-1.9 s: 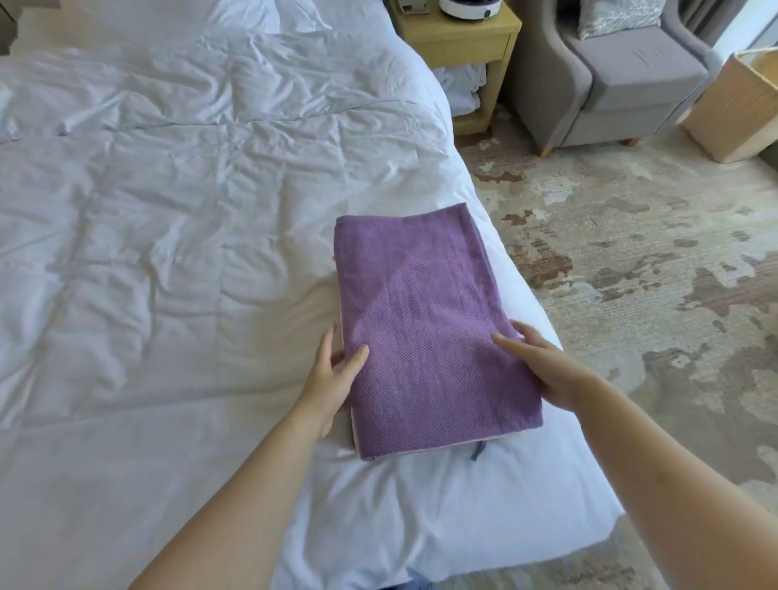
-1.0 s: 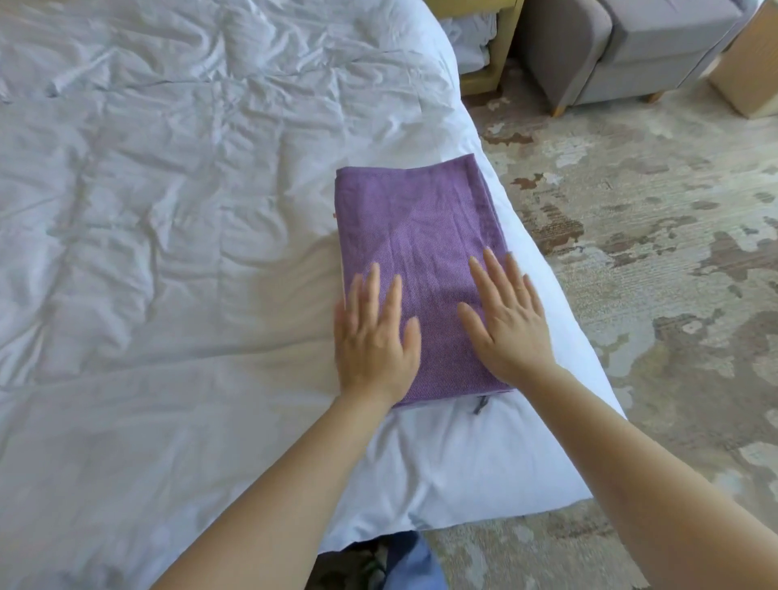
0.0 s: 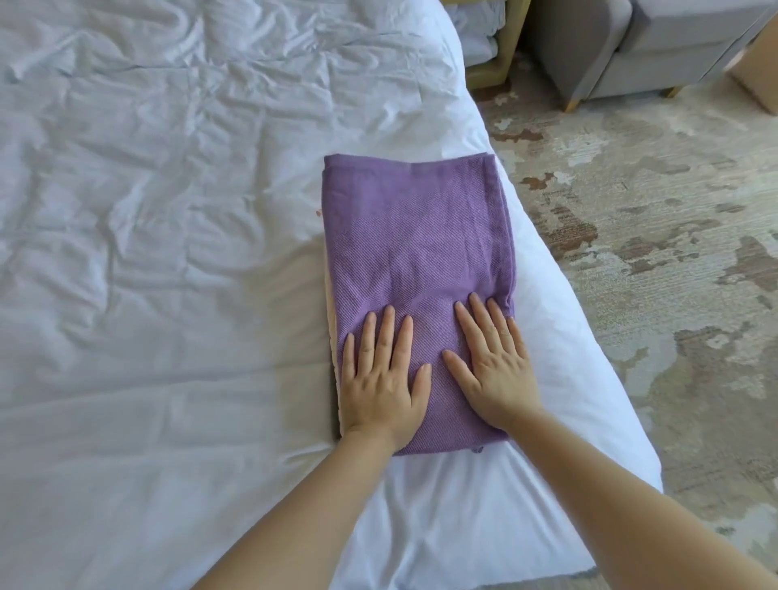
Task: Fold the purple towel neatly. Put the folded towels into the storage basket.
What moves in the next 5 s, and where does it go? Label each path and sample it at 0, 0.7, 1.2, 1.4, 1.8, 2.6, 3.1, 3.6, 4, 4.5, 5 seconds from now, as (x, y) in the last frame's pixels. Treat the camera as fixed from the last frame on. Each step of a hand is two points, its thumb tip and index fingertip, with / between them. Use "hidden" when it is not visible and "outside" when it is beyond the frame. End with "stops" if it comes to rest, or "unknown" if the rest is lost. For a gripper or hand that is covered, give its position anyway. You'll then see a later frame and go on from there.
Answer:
stack of folded towels with purple top towel: (421, 298) (421, 298) (421, 298) (421, 298) (421, 298) (404, 308) (413, 330) (407, 332) (405, 330) (430, 374) outside
left hand: (422, 365)/(401, 321) (390, 254)/(375, 221) (395, 252)/(383, 216) (422, 228)/(427, 181) (431, 229)/(443, 188) (392, 187)/(382, 221) (346, 238)/(320, 232) (370, 256)/(368, 212) (347, 248)/(353, 284) (322, 253)/(345, 283) outside
right hand: (448, 350)/(459, 302) (418, 232)/(429, 198) (426, 233)/(438, 200) (437, 265)/(461, 231) (466, 359)/(536, 361) (506, 372)/(571, 402) (546, 359)/(607, 349) (498, 365)/(561, 366) (499, 384)/(496, 389) (610, 472)/(577, 470) outside

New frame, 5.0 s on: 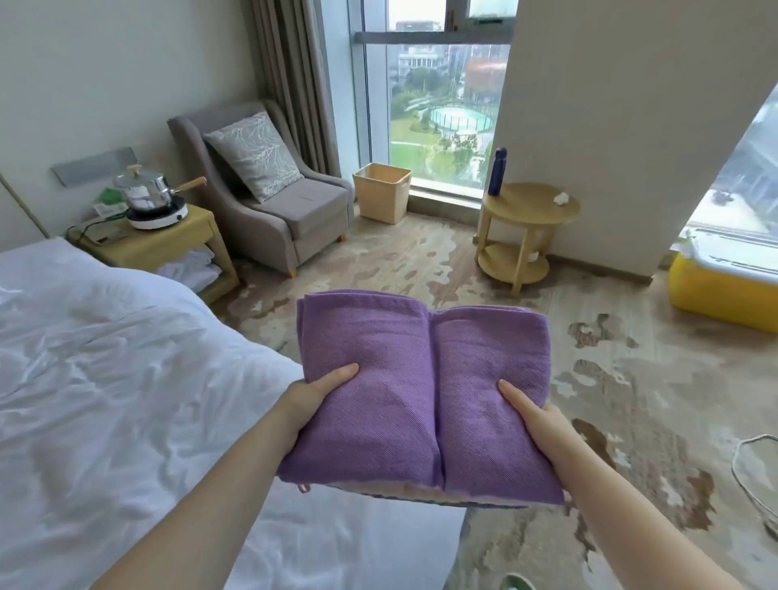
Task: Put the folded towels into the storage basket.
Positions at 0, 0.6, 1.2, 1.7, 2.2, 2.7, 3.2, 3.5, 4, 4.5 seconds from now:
stack of folded towels with purple top towel: (425, 397) (538, 261) (464, 183) (439, 154) (402, 136) (375, 120) (381, 117) (384, 117) (383, 152) (383, 185)
left hand: (358, 364)/(350, 379) (502, 233)/(476, 260) (439, 164)/(425, 189) (421, 138)/(412, 158) (385, 129)/(378, 140) (363, 109)/(357, 124) (371, 109)/(366, 120) (374, 108)/(370, 118) (377, 143)/(373, 153) (377, 180)/(374, 187)
right hand: (498, 381)/(497, 389) (587, 238)/(583, 250) (492, 168)/(494, 176) (458, 143)/(459, 150) (418, 127)/(419, 132) (390, 116)/(392, 120) (394, 116)/(396, 119) (396, 114)/(400, 122) (395, 152)/(400, 158) (394, 183)/(397, 188)

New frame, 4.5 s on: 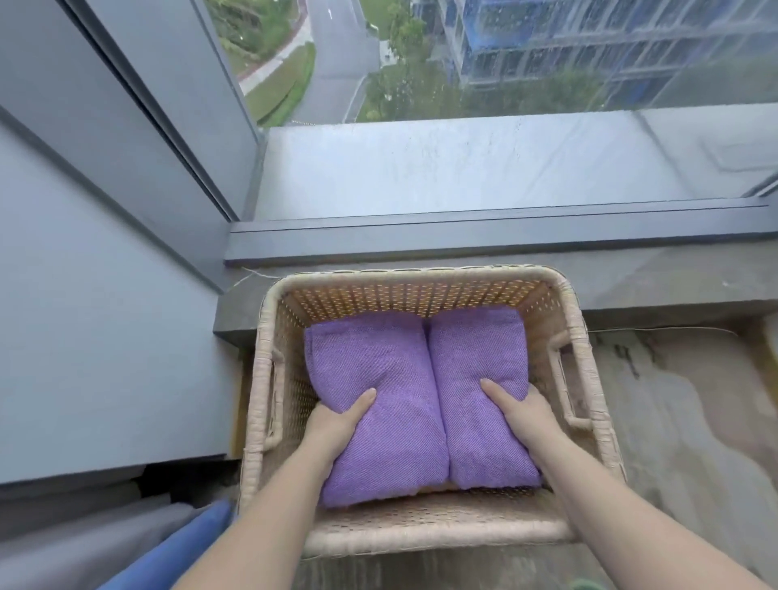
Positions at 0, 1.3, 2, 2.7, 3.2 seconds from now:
left hand: (376, 389)/(351, 393) (339, 453)/(345, 358) (337, 386)/(337, 345) (327, 453)/(333, 446) (330, 465)/(332, 465)
right hand: (480, 380)/(490, 379) (489, 450)/(459, 357) (456, 356)/(472, 329) (494, 436)/(490, 418) (497, 439)/(501, 446)

